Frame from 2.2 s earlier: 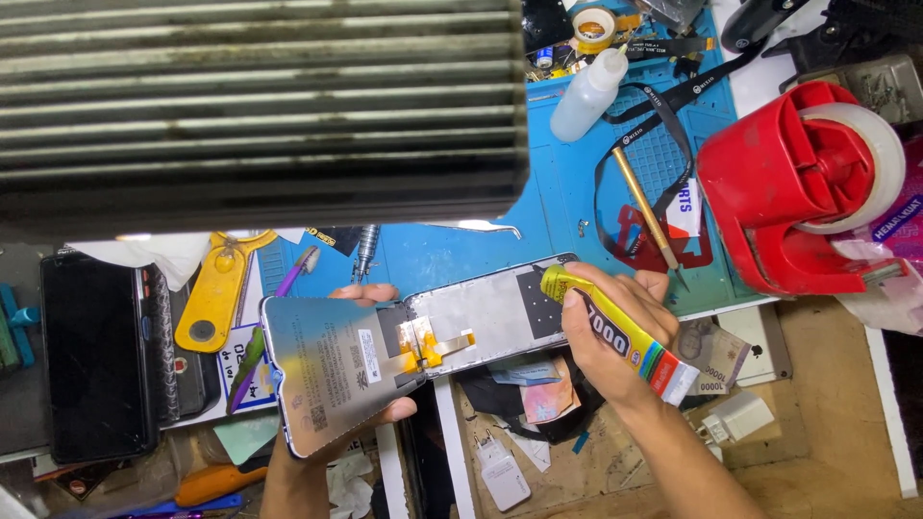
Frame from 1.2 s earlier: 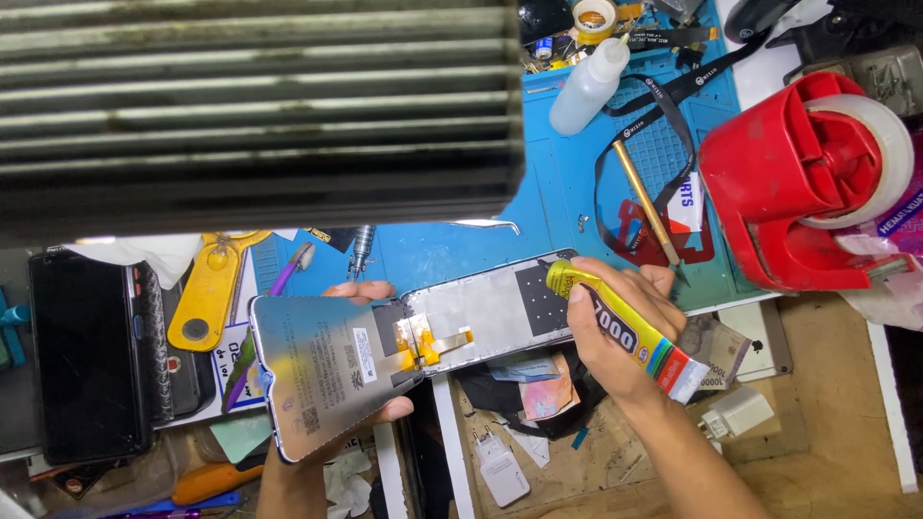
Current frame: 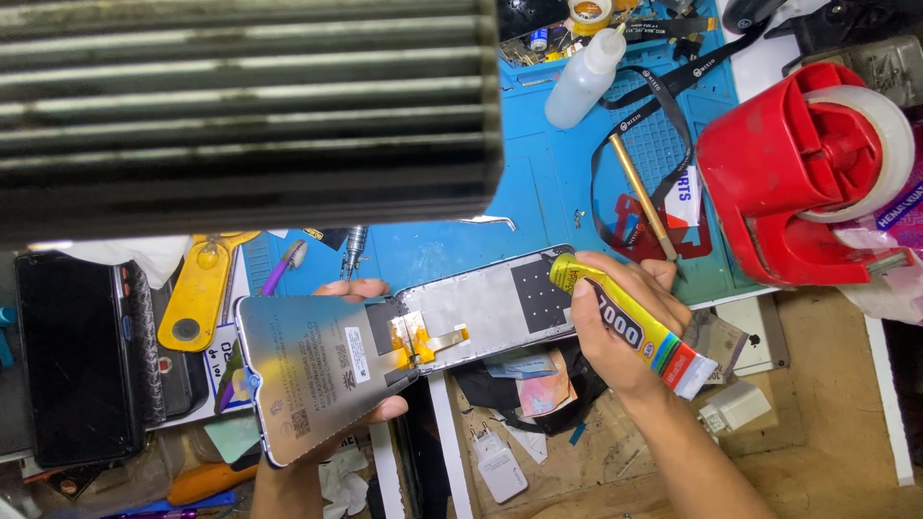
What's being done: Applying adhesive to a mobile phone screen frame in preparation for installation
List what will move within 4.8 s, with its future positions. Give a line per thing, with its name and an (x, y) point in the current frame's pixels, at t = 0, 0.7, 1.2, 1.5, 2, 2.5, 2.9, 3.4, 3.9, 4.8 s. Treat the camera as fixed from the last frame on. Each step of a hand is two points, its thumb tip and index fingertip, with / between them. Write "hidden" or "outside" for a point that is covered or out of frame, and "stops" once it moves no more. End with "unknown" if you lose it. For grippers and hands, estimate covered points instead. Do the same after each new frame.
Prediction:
yellow T-7000 glue tube: (632, 324) (636, 323) (640, 323) (641, 323) (646, 321) (649, 321) (649, 320) (654, 318) stops
right hand: (583, 279)/(582, 256) (587, 280)/(587, 255) (591, 278)/(593, 254) (593, 278)/(595, 252) (597, 275)/(599, 250) (599, 275)/(603, 250) (600, 273)/(603, 249) (604, 272)/(607, 248) (607, 272)/(612, 247) (612, 270)/(615, 249)

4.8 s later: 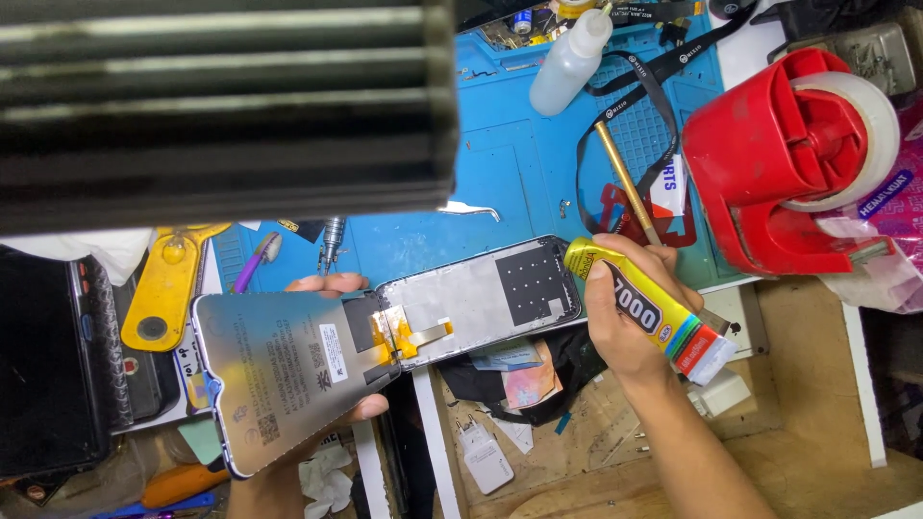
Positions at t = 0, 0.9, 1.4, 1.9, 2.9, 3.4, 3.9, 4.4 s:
yellow T-7000 glue tube: (648, 308) (652, 309) (655, 310) (658, 312) (662, 315) (664, 316) stops
right hand: (599, 261)/(602, 240) (602, 261)/(604, 240) (605, 262)/(605, 241) (605, 263)/(607, 242) (607, 269)/(611, 244) (607, 271)/(610, 246) (612, 272)/(612, 247) (615, 275)/(613, 250)

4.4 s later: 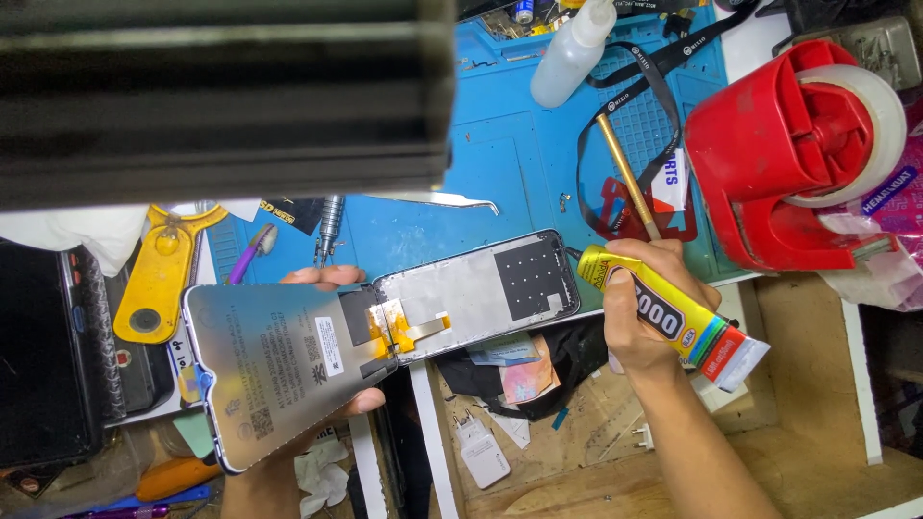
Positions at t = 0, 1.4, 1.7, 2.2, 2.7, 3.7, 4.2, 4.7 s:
left hand: (351, 410)/(317, 284) (350, 412)/(312, 285) (344, 413)/(315, 286) (314, 415)/(313, 284) (349, 410)/(311, 282) (357, 405)/(312, 278) stops
right hand: (616, 270)/(615, 245) (627, 275)/(619, 251) (629, 277)/(620, 251) (628, 276)/(620, 250) (623, 273)/(617, 244) (620, 262)/(615, 234) (628, 259)/(629, 230) (621, 262)/(613, 236)

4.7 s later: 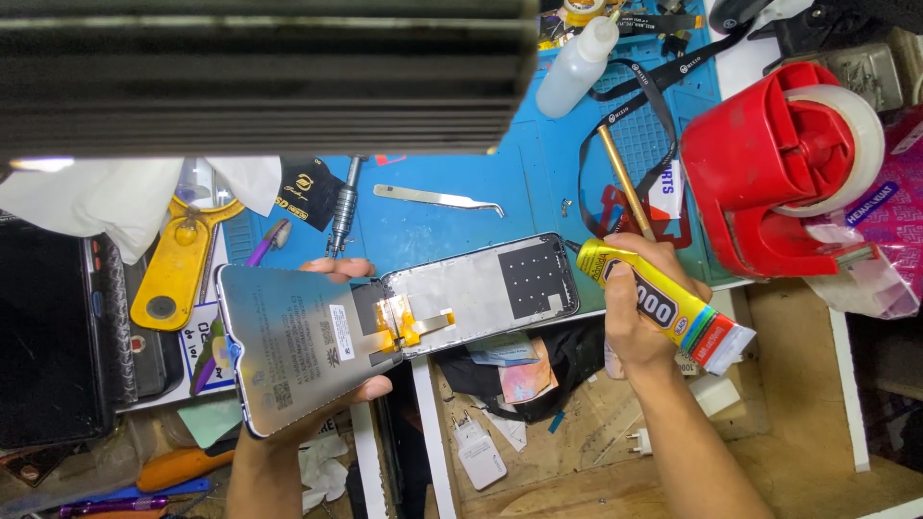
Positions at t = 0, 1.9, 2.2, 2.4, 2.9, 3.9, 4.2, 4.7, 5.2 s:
yellow T-7000 glue tube: (662, 304) outside outside outside (851, 453) (786, 399) (826, 419) (763, 443) (643, 459)
phone frame with attached screen: (395, 321) (380, 341) (378, 346) (380, 359) (381, 355) (411, 307) (412, 304) (361, 355) (348, 378)
left hand: (375, 389)/(333, 269) (376, 392)/(337, 283) (380, 393)/(328, 280) (373, 401)/(333, 297) (376, 401)/(335, 288) (340, 382)/(334, 271) (373, 378)/(329, 253) (367, 397)/(326, 284) (358, 412)/(313, 295)
right hand: (620, 263)/(613, 239) outside unknown

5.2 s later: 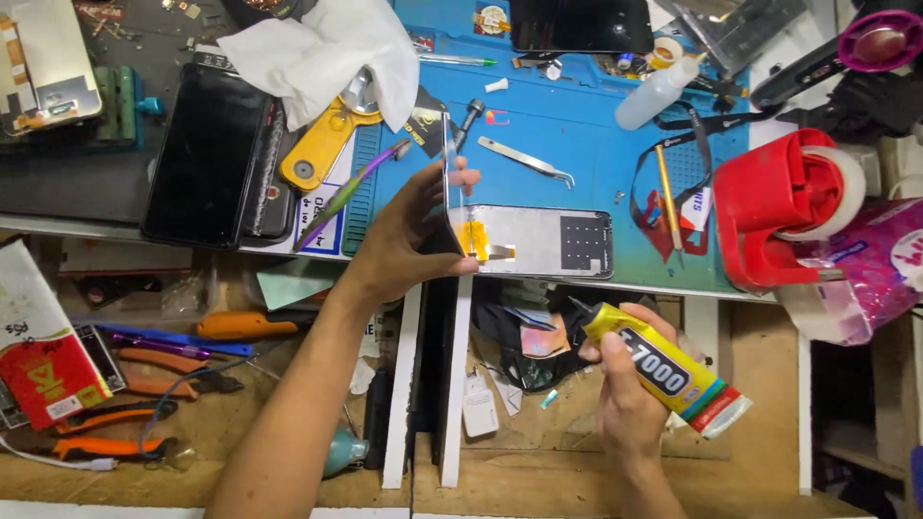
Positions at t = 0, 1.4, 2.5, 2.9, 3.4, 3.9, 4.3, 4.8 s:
yellow T-7000 glue tube: (662, 369) (569, 313) (566, 310) (568, 309) (606, 314) (567, 320) (561, 318) (558, 320)
phone frame with attached screen: (475, 239) (473, 223) (473, 224) (474, 223) (474, 221) (472, 211) stops
right hand: (610, 338)/(628, 310) (540, 312)/(533, 293) (533, 305)/(528, 283) (537, 306)/(532, 284) (557, 298)/(560, 273) (527, 301)/(532, 281) (518, 297)/(522, 275) (515, 296)/(520, 275)

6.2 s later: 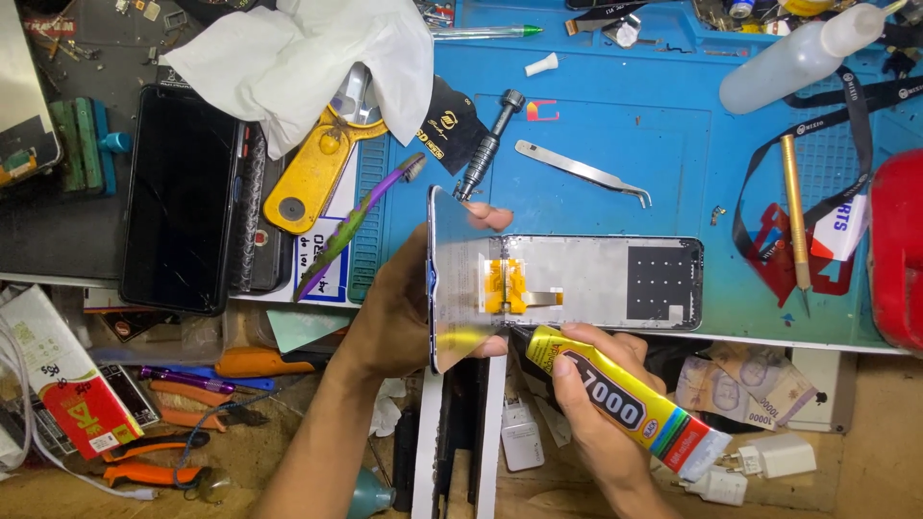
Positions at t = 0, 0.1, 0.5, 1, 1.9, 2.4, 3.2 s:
yellow T-7000 glue tube: (622, 401) (622, 402) (633, 405) (634, 405) (640, 407) (641, 407) (650, 408)
right hand: (560, 363)/(568, 330) (561, 362)/(568, 330) (570, 363)/(574, 330) (574, 364)/(576, 333) (578, 364)/(581, 334) (580, 364)/(581, 334) (589, 363)/(591, 334)

